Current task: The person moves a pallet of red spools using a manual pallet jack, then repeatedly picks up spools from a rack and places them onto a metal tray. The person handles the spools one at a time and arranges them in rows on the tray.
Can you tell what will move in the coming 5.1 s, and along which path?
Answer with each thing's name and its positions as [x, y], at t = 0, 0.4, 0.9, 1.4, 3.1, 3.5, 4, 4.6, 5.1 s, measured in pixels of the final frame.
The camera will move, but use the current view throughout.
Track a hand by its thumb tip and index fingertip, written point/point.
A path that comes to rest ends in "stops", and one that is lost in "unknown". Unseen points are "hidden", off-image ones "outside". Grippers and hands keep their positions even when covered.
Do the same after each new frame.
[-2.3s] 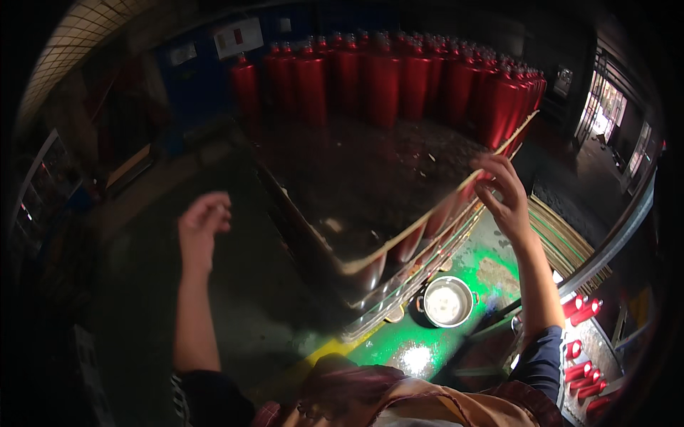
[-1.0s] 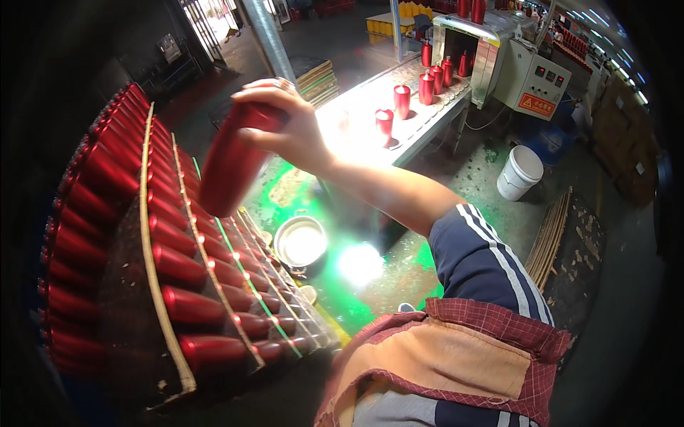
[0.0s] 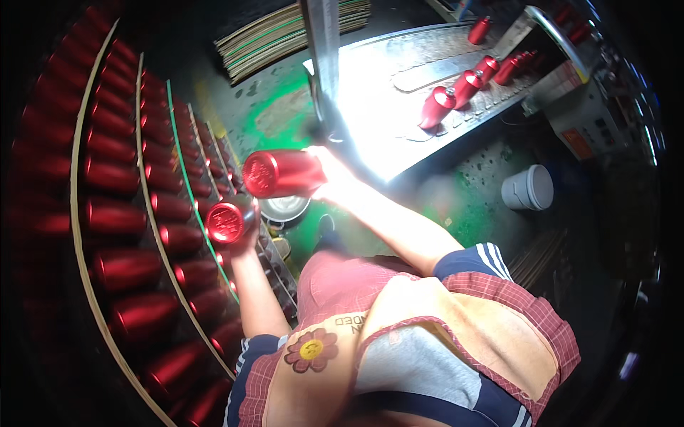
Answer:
red metallic bottle: [283, 174] [224, 158] [238, 151] [439, 110] hidden hidden hidden hidden hidden
red metallic bottle: [232, 221] [211, 206] [212, 192] [295, 162] hidden hidden hidden hidden hidden
left hand: [221, 208]/[238, 195] [217, 201]/[225, 194] [241, 171]/[249, 166] [296, 113]/[308, 114] outside unknown
right hand: [321, 149]/[309, 151] [237, 141]/[220, 154] [249, 131]/[230, 146] [454, 90]/[453, 82] unknown

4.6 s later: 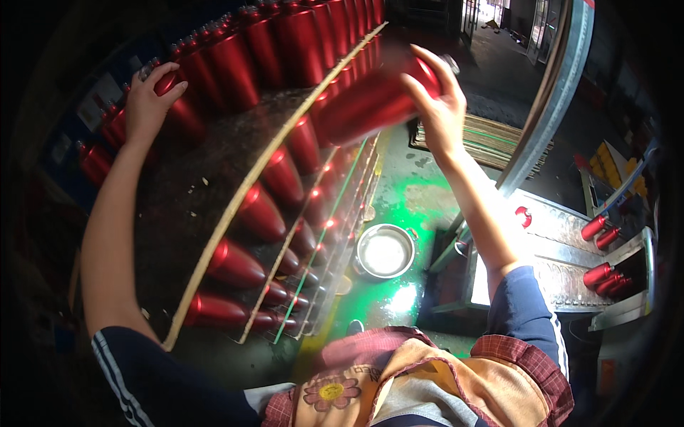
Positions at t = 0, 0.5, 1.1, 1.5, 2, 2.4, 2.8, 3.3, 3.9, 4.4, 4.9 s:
red metallic bottle: [379, 101] [477, 245] [454, 199] [437, 190] [495, 285] [554, 279] [557, 274] [582, 285] hidden hidden hidden
red metallic bottle: [176, 104] [389, 291] [385, 215] [368, 203] [377, 237] [515, 272] [539, 282] [559, 277] hidden hidden hidden
red metallic bottle: hidden hidden hidden hidden hidden hidden hidden hidden hidden [299, 63] [318, 63]
left hand: [181, 82]/[175, 63] [349, 278]/[317, 212] [378, 211]/[395, 208] [374, 205]/[386, 203] [385, 228]/[401, 232] [517, 253]/[518, 245] [540, 281]/[545, 273] [533, 290]/[539, 284] [223, 347]/[236, 344] [212, 67]/[209, 46] [248, 70]/[239, 50]
right hand: [403, 82]/[414, 53] [505, 232]/[508, 213] [469, 200]/[450, 200] [451, 192]/[427, 190] [521, 265]/[510, 259] [553, 279]/[561, 268] [553, 277]/[558, 269] [571, 293]/[578, 284] [388, 167]/[373, 153] [280, 52]/[276, 33] [317, 57]/[318, 33]

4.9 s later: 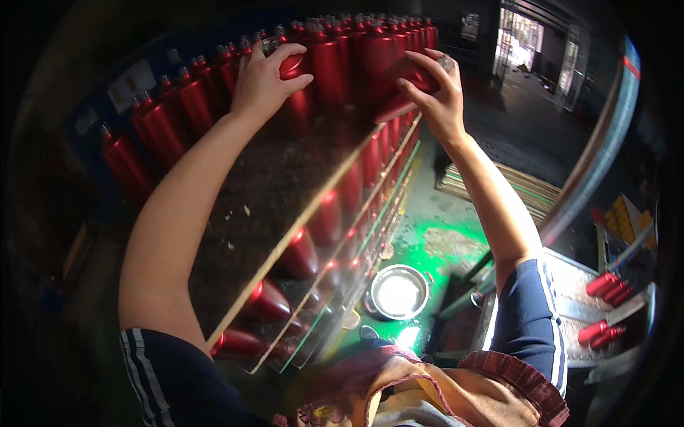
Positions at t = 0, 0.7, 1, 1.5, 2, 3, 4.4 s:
red metallic bottle: [404, 91] [491, 306] [462, 307] [430, 247] [394, 240] [531, 330] hidden
red metallic bottle: [291, 91] [465, 179] [402, 243] [369, 240] [353, 237] [507, 325] hidden
left hand: [307, 78]/[300, 48] [448, 118]/[434, 89] [380, 211]/[386, 205] [368, 240]/[384, 241] [360, 244]/[371, 243] [506, 328]/[516, 321] [361, 225]/[365, 223]
right hand: [404, 83]/[412, 54] [503, 299]/[514, 276] [489, 293]/[488, 281] [438, 245]/[420, 241] [411, 242]/[389, 238] [523, 326]/[532, 321] [497, 245]/[518, 238]

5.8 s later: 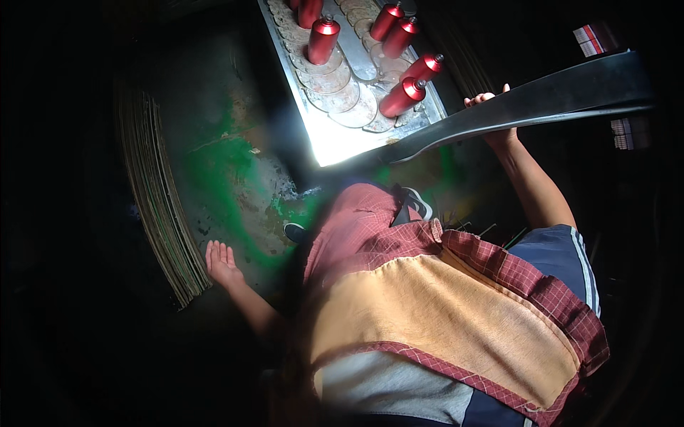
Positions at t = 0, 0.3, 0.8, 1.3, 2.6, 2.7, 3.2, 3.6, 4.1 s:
red metallic bottle: hidden hidden hidden hidden hidden hidden [474, 259] [468, 216] [466, 204]
red metallic bottle: hidden hidden hidden hidden hidden hidden [381, 330] [460, 287] [446, 293]
left hand: [212, 247]/[209, 241] [200, 235]/[198, 232] [167, 114]/[170, 112] [188, 72]/[192, 73] unknown
right hand: [505, 88]/[487, 103] [502, 106]/[489, 114] [518, 146]/[513, 140] [445, 278]/[456, 268] unknown

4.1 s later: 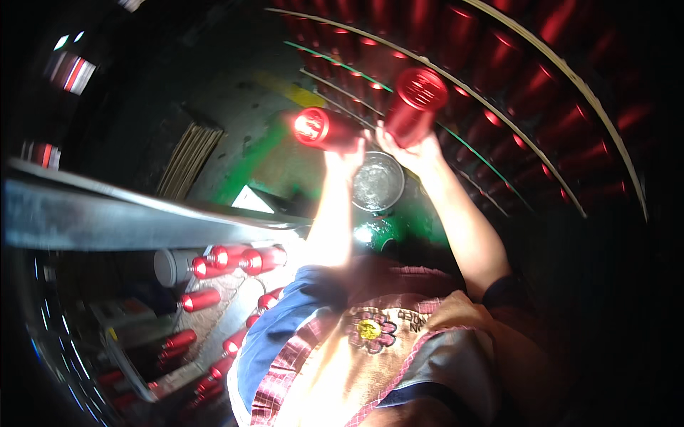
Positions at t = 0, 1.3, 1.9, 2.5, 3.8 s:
red metallic bottle: [326, 130] [175, 366] [178, 332] hidden hidden
red metallic bottle: [415, 106] [296, 319] [312, 257] [367, 184] [290, 221]
red metallic bottle: hidden hidden [246, 319] [285, 256] hidden
left hand: [328, 129]/[350, 123] [158, 366]/[154, 363] [165, 332]/[159, 330] [280, 264]/[281, 258] [258, 264]/[242, 273]
right hand: [412, 114]/[386, 118] [279, 305]/[282, 279] [316, 253]/[312, 238] [380, 170]/[373, 154] [305, 226]/[288, 226]

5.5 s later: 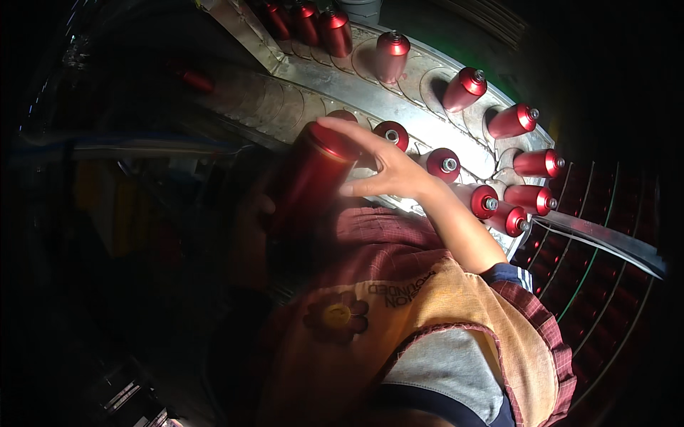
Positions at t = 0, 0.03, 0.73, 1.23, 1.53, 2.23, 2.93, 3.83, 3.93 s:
red metallic bottle: [310, 179] [315, 184] [418, 196] [462, 183] [490, 189] [539, 225] [562, 255] [567, 258] [567, 258]
left hand: [265, 208]/[302, 171] [273, 214]/[311, 175] [322, 170]/[359, 151] [394, 144]/[419, 135] [428, 139]/[458, 126] [545, 211]/[553, 180] [586, 222]/[590, 207] [587, 211]/[582, 206] [587, 213]/[582, 207]
right hand: [341, 188]/[327, 118] [347, 194]/[331, 123] [452, 238]/[471, 174] [488, 231]/[498, 179] [506, 240]/[522, 197] [521, 262]/[540, 220] [562, 282]/[537, 259] [575, 277]/[560, 263] [574, 276]/[560, 260]

